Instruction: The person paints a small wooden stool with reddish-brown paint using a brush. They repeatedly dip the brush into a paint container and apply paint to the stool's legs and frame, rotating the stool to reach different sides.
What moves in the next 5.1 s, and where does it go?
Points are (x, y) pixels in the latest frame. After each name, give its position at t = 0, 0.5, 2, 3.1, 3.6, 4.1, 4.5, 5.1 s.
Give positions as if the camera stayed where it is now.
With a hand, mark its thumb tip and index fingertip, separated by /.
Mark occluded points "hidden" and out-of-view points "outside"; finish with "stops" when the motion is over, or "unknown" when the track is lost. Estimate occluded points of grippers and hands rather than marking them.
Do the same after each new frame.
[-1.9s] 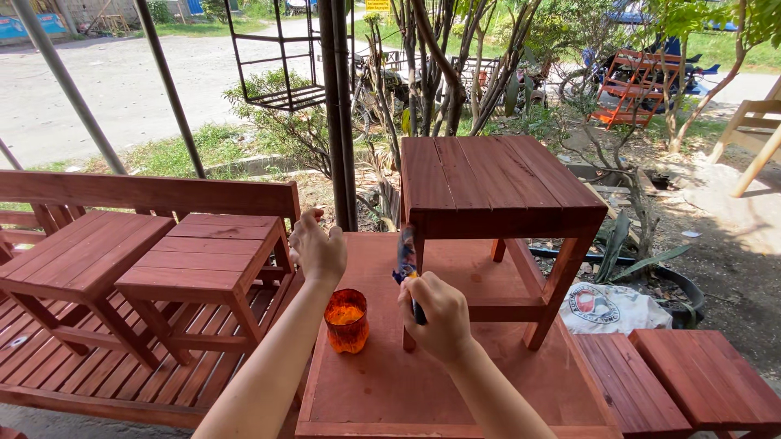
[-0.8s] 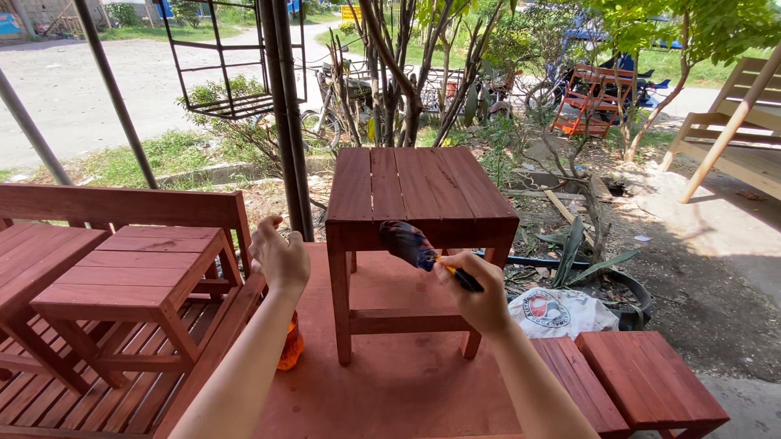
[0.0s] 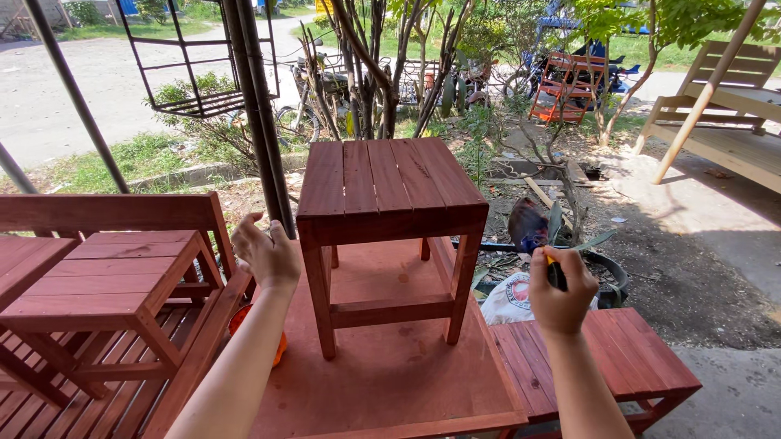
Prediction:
paintbrush with black and yellow handle: (541, 248) (354, 275) (321, 316) (340, 265) (319, 313) (317, 245) (325, 250) (448, 238)
left hand: (275, 223)/(259, 217) (242, 232)/(229, 228) (235, 246)/(225, 239) (226, 239)/(218, 235) (231, 241)/(222, 234) (219, 236)/(211, 231) (228, 233)/(219, 228) (286, 233)/(272, 224)
right hand: (534, 249)/(541, 254) (346, 287)/(351, 293) (321, 332)/(328, 339) (345, 279)/(345, 272) (322, 321)/(320, 315) (327, 258)/(326, 252) (328, 261)/(332, 256) (460, 246)/(465, 246)

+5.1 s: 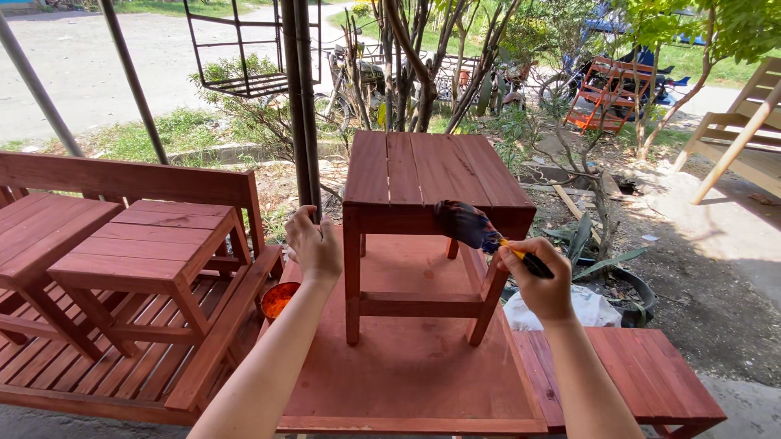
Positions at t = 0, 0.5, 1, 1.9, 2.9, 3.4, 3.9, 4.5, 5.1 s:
paintbrush with black and yellow handle: (493, 241) (580, 256) (415, 260) (462, 268) (474, 266) (559, 281) (497, 281) (482, 314) (471, 325)
left hand: (327, 220)/(314, 210) (338, 218)/(324, 210) (329, 220)/(313, 210) (354, 238)/(341, 230) (393, 262)/(379, 250) (387, 266)/(374, 251) (350, 264)/(338, 251) (331, 267)/(319, 252) (338, 272)/(327, 257)
right hand: (505, 251)/(510, 251) (586, 264)/(591, 266) (418, 273)/(423, 272) (468, 280)/(474, 280) (483, 281)/(490, 280) (568, 289)/(571, 294) (489, 288)/(498, 295) (477, 320)/(482, 326) (461, 346)/(457, 337)

